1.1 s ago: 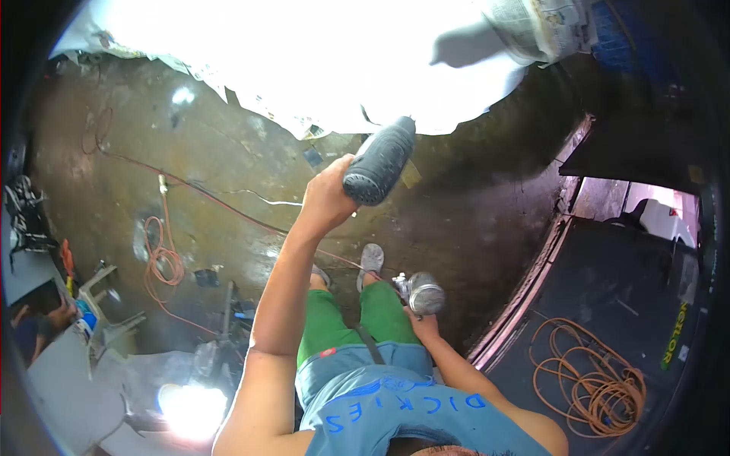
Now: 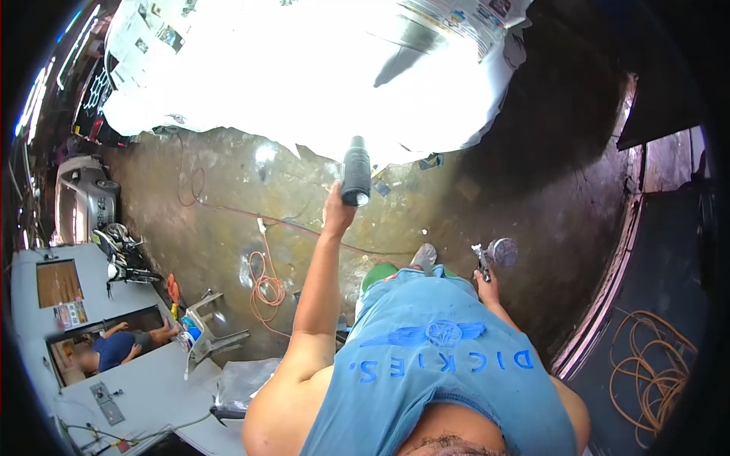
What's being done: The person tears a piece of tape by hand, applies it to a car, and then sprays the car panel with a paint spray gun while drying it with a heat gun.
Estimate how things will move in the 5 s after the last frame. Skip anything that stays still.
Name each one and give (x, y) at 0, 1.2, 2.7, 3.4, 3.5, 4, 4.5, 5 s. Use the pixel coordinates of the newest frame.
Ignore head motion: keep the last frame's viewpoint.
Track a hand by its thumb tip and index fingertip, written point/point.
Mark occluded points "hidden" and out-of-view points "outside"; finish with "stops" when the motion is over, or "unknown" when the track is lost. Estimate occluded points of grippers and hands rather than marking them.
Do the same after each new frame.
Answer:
dark gray heat gun: (356, 173) (428, 189) (378, 174) (339, 168) (306, 172) (264, 152) (227, 150) (210, 142)
paint spray gun with cup: (488, 256) (488, 271) (489, 264) (469, 239) (467, 246) (419, 242) (392, 229) (408, 230)
left hand: (355, 196)/(343, 181) (414, 201)/(411, 194) (375, 198)/(366, 185) (349, 194)/(338, 178) (323, 198)/(311, 188) (269, 183)/(271, 168) (233, 174)/(236, 173) (222, 166)/(219, 162)
right hand: (477, 270)/(478, 270) (474, 281)/(477, 283) (475, 275)/(477, 274) (457, 256)/(464, 243) (455, 264)/(461, 255) (400, 257)/(411, 254) (373, 240)/(386, 237) (387, 234)/(391, 239)

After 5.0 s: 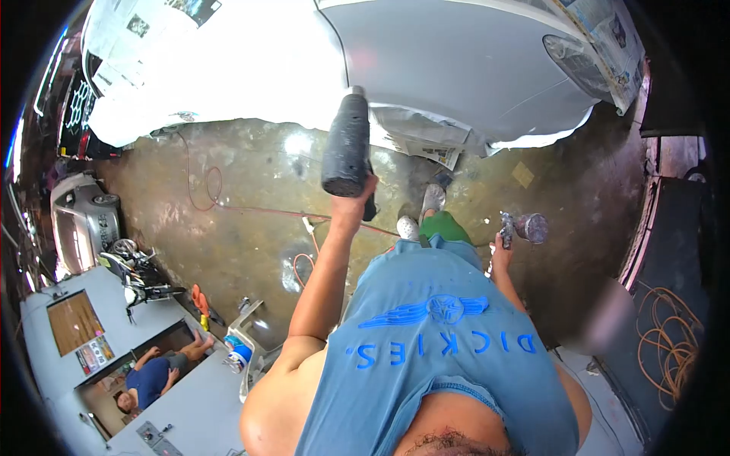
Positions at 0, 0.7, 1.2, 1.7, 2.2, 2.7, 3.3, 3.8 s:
dark gray heat gun: (347, 146) (400, 152) (406, 174) (349, 184) (361, 199) (366, 189) (388, 185) (405, 184)
paint spray gun with cup: (514, 228) (463, 242) (386, 248) (372, 253) (437, 235) (463, 194) (486, 195) (520, 210)
left hand: (375, 180)/(368, 175) (384, 192)/(389, 156) (380, 198)/(385, 175) (338, 213)/(339, 194) (341, 230)/(350, 208) (347, 224)/(355, 205) (368, 216)/(372, 193) (386, 214)/(391, 199)
right hand: (498, 233)/(497, 236) (446, 241)/(443, 244) (367, 255)/(382, 251) (356, 261)/(368, 258) (414, 238)/(429, 236) (444, 196)/(446, 193) (469, 193)/(470, 194) (501, 202)/(500, 205)

